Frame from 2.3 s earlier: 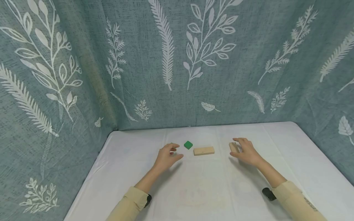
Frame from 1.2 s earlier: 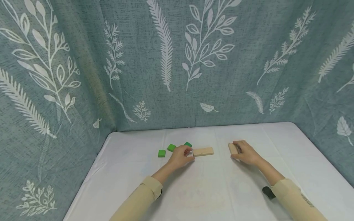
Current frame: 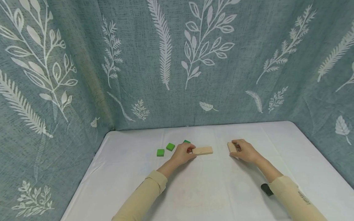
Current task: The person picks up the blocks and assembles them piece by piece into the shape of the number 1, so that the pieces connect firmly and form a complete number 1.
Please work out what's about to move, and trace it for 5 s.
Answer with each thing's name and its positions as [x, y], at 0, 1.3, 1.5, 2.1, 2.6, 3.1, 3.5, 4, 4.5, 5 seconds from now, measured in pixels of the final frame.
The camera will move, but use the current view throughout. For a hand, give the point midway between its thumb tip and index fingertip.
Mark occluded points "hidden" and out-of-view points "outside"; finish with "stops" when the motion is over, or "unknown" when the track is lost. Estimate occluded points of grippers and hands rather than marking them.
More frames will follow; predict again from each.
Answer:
light wooden rectangular block: [202, 150] [199, 157] [199, 159] [202, 171] [204, 182] [205, 191] [206, 196] [206, 199] stops
left hand: [188, 150] [185, 157] [185, 159] [187, 171] [188, 181] [189, 190] [190, 194] [190, 198] [188, 199] [187, 199]

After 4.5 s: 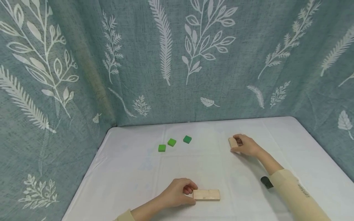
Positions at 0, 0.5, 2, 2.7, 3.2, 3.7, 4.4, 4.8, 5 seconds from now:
light wooden rectangular block: [233, 143] [233, 144] [226, 150] [217, 165] [210, 174] [207, 179] [205, 180] stops
right hand: [224, 141] [225, 142] [219, 150] [210, 164] [203, 173] [200, 176] stops

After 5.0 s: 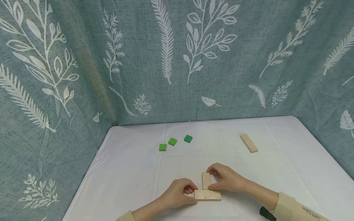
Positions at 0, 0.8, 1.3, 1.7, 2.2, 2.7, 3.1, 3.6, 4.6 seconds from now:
right hand: [200, 177] [200, 177] [201, 176] [204, 173] [210, 166] [219, 156] [225, 148] [234, 139] [237, 141]

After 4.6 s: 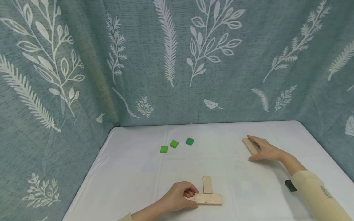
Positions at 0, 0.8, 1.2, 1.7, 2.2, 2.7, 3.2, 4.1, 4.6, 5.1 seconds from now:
light wooden rectangular block: [251, 147] [250, 147] [251, 147] [250, 147] [251, 146] [250, 147] [250, 148] [243, 148] [236, 148] [225, 151]
right hand: [239, 145] [239, 145] [240, 146] [239, 146] [241, 145] [241, 145] [240, 145] [235, 145] [229, 145] [218, 148]

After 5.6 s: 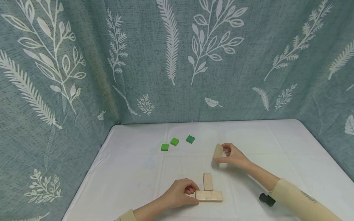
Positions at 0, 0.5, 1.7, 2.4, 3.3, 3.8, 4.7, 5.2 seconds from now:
light wooden rectangular block: [218, 153] [211, 159] [207, 163] stops
right hand: [211, 151] [203, 156] [200, 160] [198, 159] [198, 156] [198, 151] [193, 143] [190, 140]

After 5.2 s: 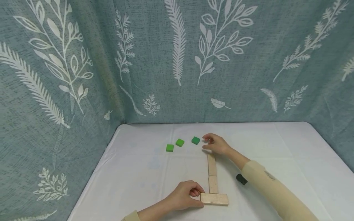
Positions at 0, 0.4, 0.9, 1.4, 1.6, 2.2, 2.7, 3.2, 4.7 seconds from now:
dark green square block: [196, 141] [196, 141] [196, 141] [196, 140] [196, 140] [197, 141] [200, 143] [205, 145] [210, 150]
right hand: [195, 141] [192, 140] [190, 139] [188, 139] [188, 140] [189, 140] [192, 142] [197, 144] [202, 148]

